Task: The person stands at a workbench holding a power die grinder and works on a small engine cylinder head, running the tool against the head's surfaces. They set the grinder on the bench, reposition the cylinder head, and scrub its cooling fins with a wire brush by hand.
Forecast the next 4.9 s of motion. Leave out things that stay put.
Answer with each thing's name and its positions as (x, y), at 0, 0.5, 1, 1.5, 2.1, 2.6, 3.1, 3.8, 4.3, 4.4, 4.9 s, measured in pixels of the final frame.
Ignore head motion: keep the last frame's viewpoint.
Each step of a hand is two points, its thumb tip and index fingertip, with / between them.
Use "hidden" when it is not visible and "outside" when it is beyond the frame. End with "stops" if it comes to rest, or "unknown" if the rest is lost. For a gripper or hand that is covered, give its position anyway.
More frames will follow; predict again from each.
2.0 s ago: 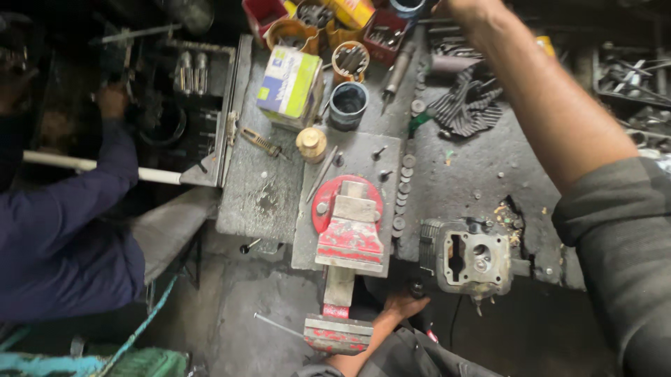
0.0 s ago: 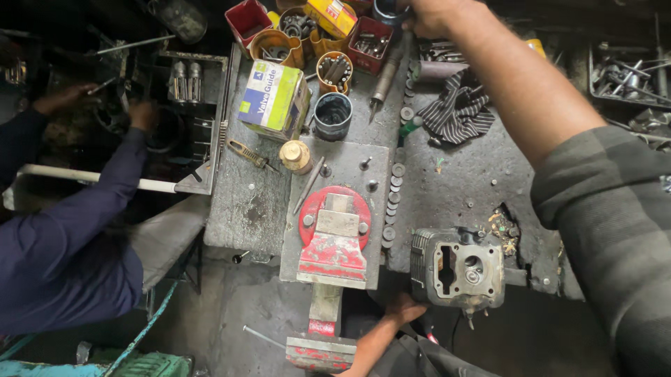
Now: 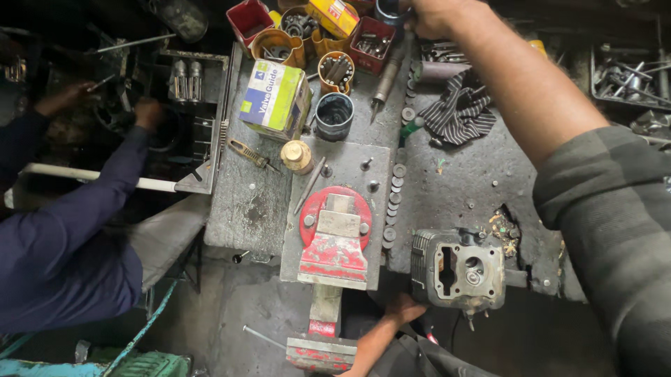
grey-blue power drill / die grinder: (419, 314) (422, 317) (418, 320) (425, 331) (436, 350) (437, 354) (435, 355) (436, 353) (438, 355) (438, 357) (451, 376)
left hand: (432, 305)/(425, 294) (433, 305)/(425, 293) (430, 305)/(423, 292) (427, 308)/(428, 291) (450, 348)/(429, 329) (454, 360)/(429, 328) (453, 361)/(432, 336) (453, 358)/(430, 327) (456, 360)/(436, 335) (456, 361)/(435, 336) (468, 369)/(449, 351)

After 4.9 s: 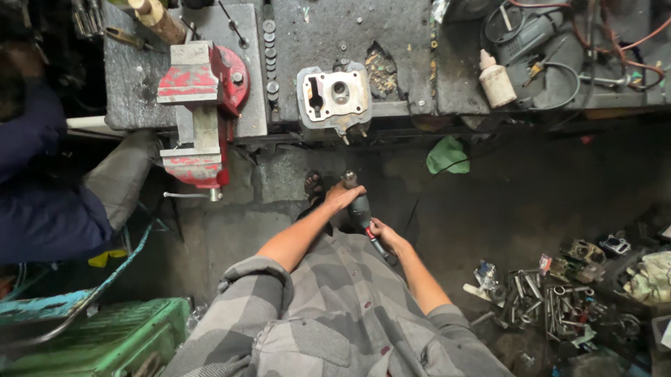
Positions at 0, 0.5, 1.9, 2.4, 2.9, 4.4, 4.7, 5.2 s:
right hand: (364, 220)/(361, 216) (368, 224)/(375, 208) (358, 226)/(362, 210) (361, 229)/(367, 215) (356, 226)/(366, 210) (361, 230)/(366, 215) (360, 229)/(365, 213) (362, 230)/(361, 224)

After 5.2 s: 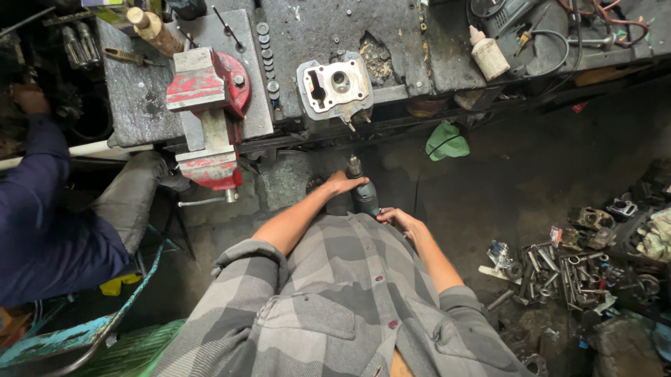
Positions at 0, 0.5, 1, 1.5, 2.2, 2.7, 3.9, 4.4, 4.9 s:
left hand: (369, 180)/(357, 174) (374, 180)/(369, 175) (376, 182)/(370, 178) (345, 126)/(358, 127) (351, 130)/(348, 122) (351, 133)/(349, 125) stops
right hand: (374, 215)/(371, 211) (376, 220)/(372, 193) (375, 218)/(379, 197) stops

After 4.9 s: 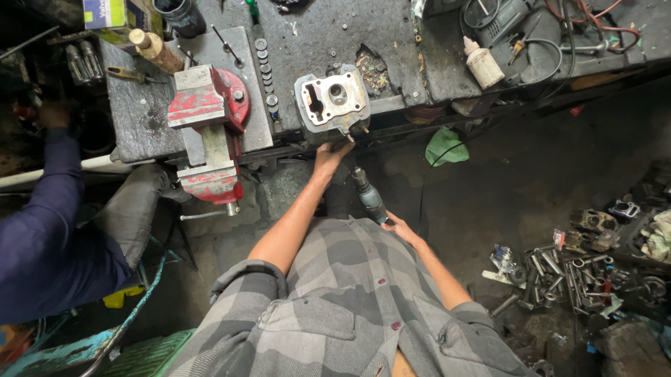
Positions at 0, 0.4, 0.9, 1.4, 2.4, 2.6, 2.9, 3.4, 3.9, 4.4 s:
left hand: (352, 144)/(349, 138) (351, 145)/(349, 141) (349, 144)/(349, 140) (351, 147)/(350, 139) (348, 150)/(346, 142) (350, 150)/(346, 143) (350, 152)/(348, 144) (349, 144)/(346, 140) (352, 143)/(350, 138) (354, 138)/(346, 124)

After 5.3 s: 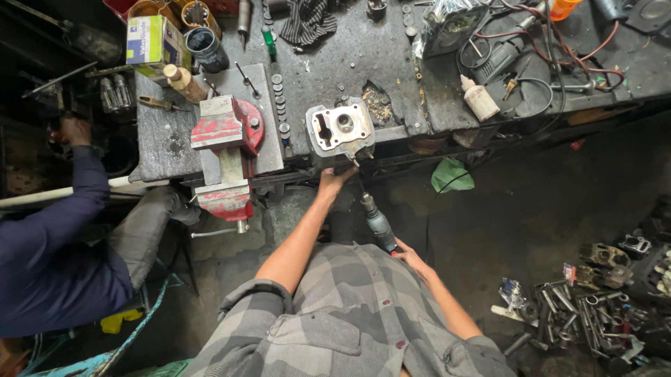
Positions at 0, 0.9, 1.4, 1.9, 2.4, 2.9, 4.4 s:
left hand: (357, 168)/(355, 161) (357, 172)/(355, 164) (357, 169)/(356, 163) (358, 171)/(358, 166) (378, 217)/(375, 207) (382, 213)/(372, 201) (370, 213)/(358, 207)
right hand: (387, 254)/(386, 230) (387, 253)/(386, 230) (388, 253)/(387, 229) (387, 255)/(385, 231) (386, 252)/(385, 228) (385, 236)/(381, 229) (384, 244)/(380, 236)

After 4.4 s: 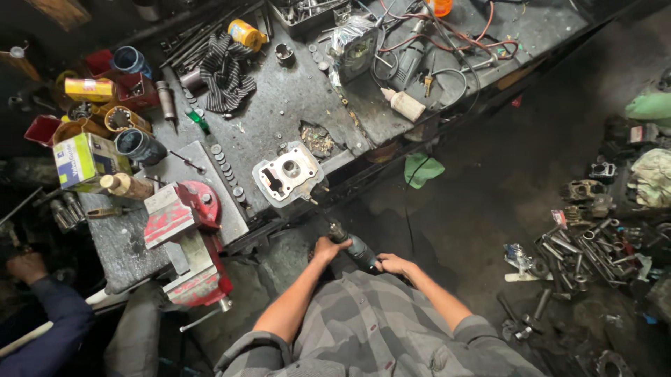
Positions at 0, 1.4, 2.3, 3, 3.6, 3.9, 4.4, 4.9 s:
left hand: (351, 242)/(339, 239) (352, 239)/(337, 231) (353, 237)/(338, 230) (354, 236)/(340, 231) (354, 239)/(340, 230) (354, 238)/(342, 227) stops

